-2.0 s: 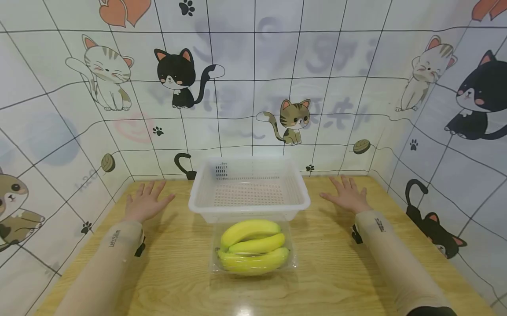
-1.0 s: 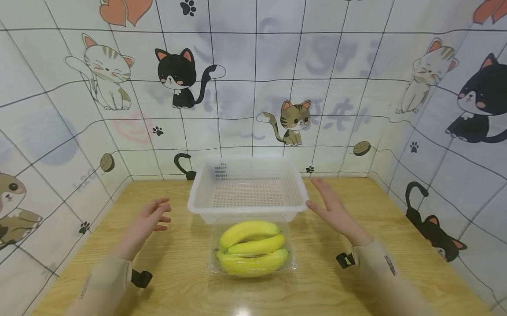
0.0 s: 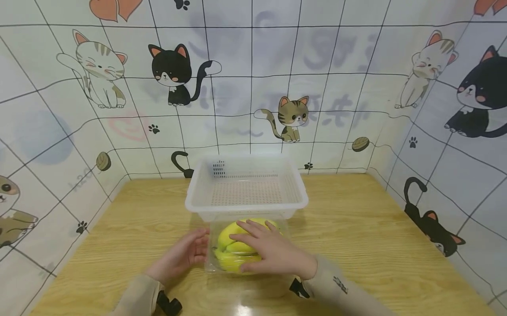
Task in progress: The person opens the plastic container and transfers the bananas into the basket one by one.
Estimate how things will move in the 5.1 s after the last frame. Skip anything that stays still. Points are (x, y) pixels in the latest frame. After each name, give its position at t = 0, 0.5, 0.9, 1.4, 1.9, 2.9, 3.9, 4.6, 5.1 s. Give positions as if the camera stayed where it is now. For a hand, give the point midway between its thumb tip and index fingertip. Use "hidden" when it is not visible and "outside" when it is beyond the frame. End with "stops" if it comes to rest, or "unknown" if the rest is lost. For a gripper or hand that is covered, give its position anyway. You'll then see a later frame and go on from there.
left hand: (211, 232) (212, 236) (212, 237) (212, 238) (213, 244) (211, 252) stops

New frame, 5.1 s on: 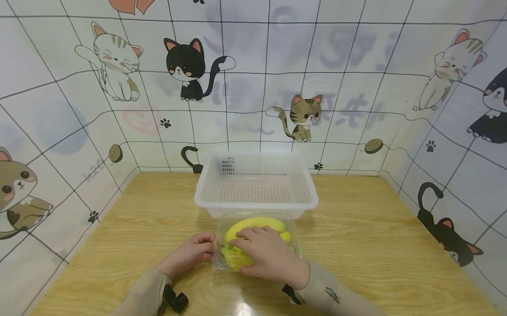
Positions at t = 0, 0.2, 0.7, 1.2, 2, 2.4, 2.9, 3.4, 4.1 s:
right hand: (238, 257) (238, 257) (237, 257) (238, 257) (239, 249) (241, 249) (245, 249) (247, 245) (252, 234)

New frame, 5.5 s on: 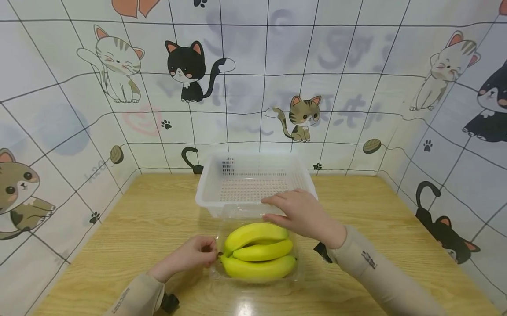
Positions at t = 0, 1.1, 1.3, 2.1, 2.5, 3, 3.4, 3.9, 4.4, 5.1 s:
clear plastic clamshell container: (257, 239) (255, 243) (255, 244) (255, 246) (258, 248) (261, 251) (263, 252) (263, 255) (264, 259) (265, 266)
left hand: (218, 259) (213, 262) (213, 262) (213, 260) (212, 258) (213, 256) (214, 253) (216, 250) (218, 244) (222, 234)
right hand: (266, 211) (272, 200) (274, 197) (281, 194) (288, 196) (299, 202) (305, 208) (310, 215) (316, 223) (322, 244)

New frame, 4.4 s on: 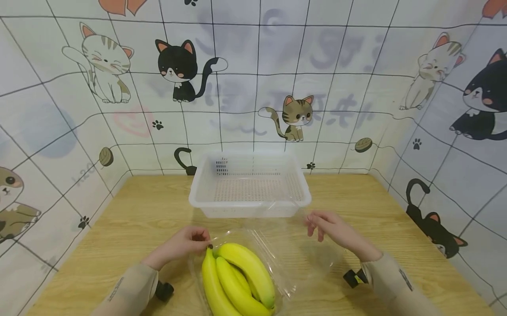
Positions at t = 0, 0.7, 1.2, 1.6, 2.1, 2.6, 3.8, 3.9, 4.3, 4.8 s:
left hand: (213, 246) (217, 236) (220, 230) (219, 226) (219, 224) (220, 223) (205, 231) (205, 231) (207, 229) (209, 227)
right hand: (310, 222) (316, 243) (319, 259) (317, 261) (316, 259) (316, 257) (314, 255) (314, 253) (314, 249) (314, 239)

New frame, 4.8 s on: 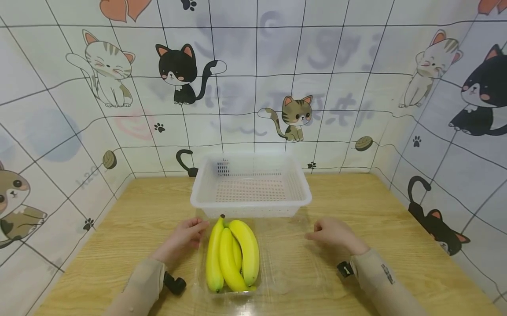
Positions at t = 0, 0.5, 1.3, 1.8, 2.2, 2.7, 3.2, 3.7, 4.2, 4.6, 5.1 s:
right hand: (315, 238) (286, 227) (232, 261) (231, 264) (232, 267) (232, 268) (230, 267) (228, 267) (227, 265) (225, 262) (224, 261)

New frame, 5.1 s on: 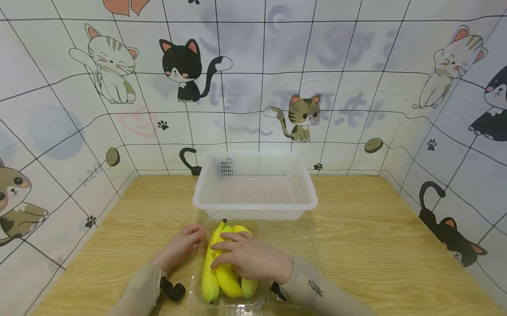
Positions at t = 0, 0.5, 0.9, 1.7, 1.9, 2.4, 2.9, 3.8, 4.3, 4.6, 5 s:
yellow banana: (224, 269) (223, 268) (219, 267) (219, 262) (221, 259) (225, 252) (226, 249) (228, 246) (230, 243) stops
right hand: (226, 265) (224, 264) (222, 264) (222, 259) (223, 255) (230, 246) (231, 244) (234, 239) (235, 236) stops

